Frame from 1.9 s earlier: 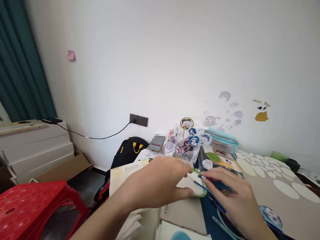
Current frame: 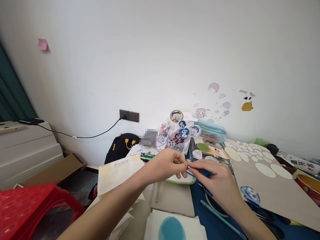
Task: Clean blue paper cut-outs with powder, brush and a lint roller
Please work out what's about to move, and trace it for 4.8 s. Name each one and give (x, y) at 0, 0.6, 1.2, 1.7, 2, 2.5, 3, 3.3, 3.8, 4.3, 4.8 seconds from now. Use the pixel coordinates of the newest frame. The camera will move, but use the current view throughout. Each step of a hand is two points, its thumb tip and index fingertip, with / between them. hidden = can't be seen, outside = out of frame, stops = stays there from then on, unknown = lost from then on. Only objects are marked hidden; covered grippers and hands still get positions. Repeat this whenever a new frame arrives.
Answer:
small blue paper cut-out: (189, 167) (190, 167) (191, 167) (190, 168) (201, 159) (206, 188) (191, 194) (185, 197) stops
small blue paper cut-out: hidden hidden hidden hidden (189, 169) (201, 178) (198, 181) (190, 179) (187, 178) (199, 162) (204, 167)
left hand: (189, 168)/(190, 174) (194, 169)/(191, 173) (193, 167)/(191, 173) (191, 169)/(190, 174) (188, 169)/(187, 175) (199, 182)/(198, 188) (192, 188)/(194, 189) (189, 179)/(189, 173) (187, 174)/(187, 174) (198, 163)/(199, 164) (205, 166)/(203, 171)
right hand: (193, 168)/(186, 168) (193, 168)/(187, 167) (196, 168)/(190, 167) (192, 168)/(188, 168) (203, 160)/(201, 159) (209, 189)/(205, 192) (204, 198)/(200, 201) (192, 202)/(193, 207) (197, 195)/(192, 197) (202, 163)/(198, 161) (207, 172)/(207, 165)

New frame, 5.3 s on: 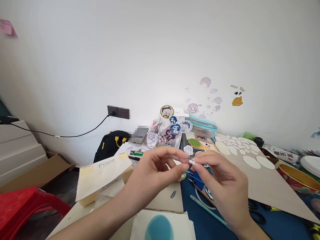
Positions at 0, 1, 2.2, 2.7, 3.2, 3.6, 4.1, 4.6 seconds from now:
teal pen-style craft knife: (209, 211) (209, 211) outside outside hidden outside hidden hidden
small blue paper cut-out: (191, 162) (188, 161) hidden hidden hidden outside outside outside
right hand: (195, 165)/(194, 166) (197, 155)/(190, 167) unknown

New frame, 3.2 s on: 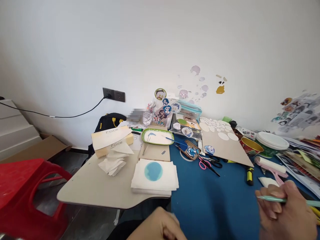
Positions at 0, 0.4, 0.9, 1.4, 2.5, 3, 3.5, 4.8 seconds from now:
teal pen-style craft knife: (289, 201) (217, 216) (194, 223) (189, 221) (176, 225) (180, 226) (202, 211) hidden
yellow 'Face' tissue pack: (112, 140) (112, 140) (112, 140) (112, 140) (112, 140) (112, 140) (112, 140) (108, 134)
small blue paper cut-out: hidden (170, 191) (170, 203) (168, 193) (162, 185) (161, 184) (164, 191) (144, 186)
left hand: outside (170, 189)/(171, 188) (170, 203)/(171, 198) (165, 193)/(167, 194) (163, 189)/(165, 187) (162, 187)/(163, 186) (165, 191)/(165, 193) (143, 188)/(147, 189)
right hand: (269, 178)/(269, 197) (198, 193)/(194, 199) (185, 197)/(180, 216) (179, 202)/(174, 200) (168, 202)/(164, 199) (170, 207)/(166, 198) (191, 183)/(180, 184) (129, 138)/(118, 124)

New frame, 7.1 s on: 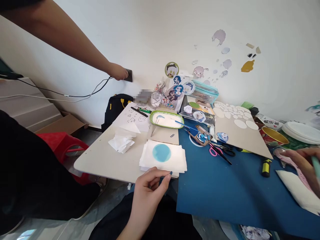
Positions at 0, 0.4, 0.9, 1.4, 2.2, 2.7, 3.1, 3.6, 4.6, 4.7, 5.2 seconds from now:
teal pen-style craft knife: hidden (233, 192) (212, 195) stops
small blue paper cut-out: (171, 173) (181, 175) (177, 172) stops
left hand: (170, 175)/(172, 177) (181, 177)/(181, 180) (176, 174)/(177, 175) stops

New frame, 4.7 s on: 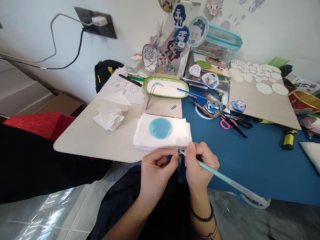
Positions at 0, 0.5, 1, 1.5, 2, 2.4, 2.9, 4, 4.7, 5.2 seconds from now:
teal pen-style craft knife: (225, 178) (225, 178) (225, 178) (231, 178) (211, 183) (212, 179) (234, 173) (181, 121) (193, 120) (213, 187)
small blue paper cut-out: (174, 107) (174, 107) (174, 107) (174, 107) (174, 107) (174, 107) (174, 107) hidden (177, 99) (177, 161)
small blue paper cut-out: (178, 151) (179, 151) (179, 151) (179, 151) (181, 158) (183, 163) (200, 149) (170, 108) (174, 111) (174, 111)
left hand: (179, 154)/(180, 154) (179, 155)/(180, 155) (179, 154)/(180, 154) (178, 154)/(179, 154) (181, 158)/(182, 161) (183, 163)/(186, 167) (175, 157)/(179, 160) (160, 158)/(168, 163) (160, 157)/(167, 163) (175, 164)/(180, 163)
right hand: (189, 146)/(195, 164) (189, 146)/(195, 165) (188, 145)/(194, 164) (202, 145)/(201, 162) (187, 156)/(185, 152) (189, 163)/(193, 156) (205, 148)/(210, 143) (179, 106)/(171, 109) (182, 101)/(180, 102) (181, 159)/(188, 160)

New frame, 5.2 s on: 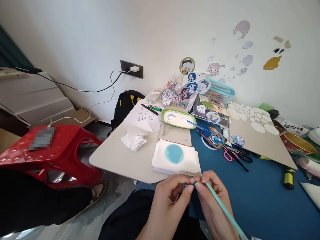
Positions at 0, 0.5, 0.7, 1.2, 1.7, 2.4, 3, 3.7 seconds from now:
teal pen-style craft knife: (225, 209) (232, 214) (236, 201) (217, 186) (236, 188) (220, 187) (221, 173) (216, 171)
small blue paper cut-out: (193, 184) (197, 184) (201, 172) (191, 166) stops
left hand: (193, 186)/(195, 187) (195, 188)/(197, 197) (190, 188)/(196, 184) (186, 178)/(192, 170) stops
right hand: (197, 182)/(202, 184) (202, 181)/(205, 184) (204, 169)/(206, 171) (193, 163)/(195, 165) (217, 158)/(200, 163) (198, 155)/(194, 160) (198, 157)/(206, 172) (196, 159)/(202, 171)

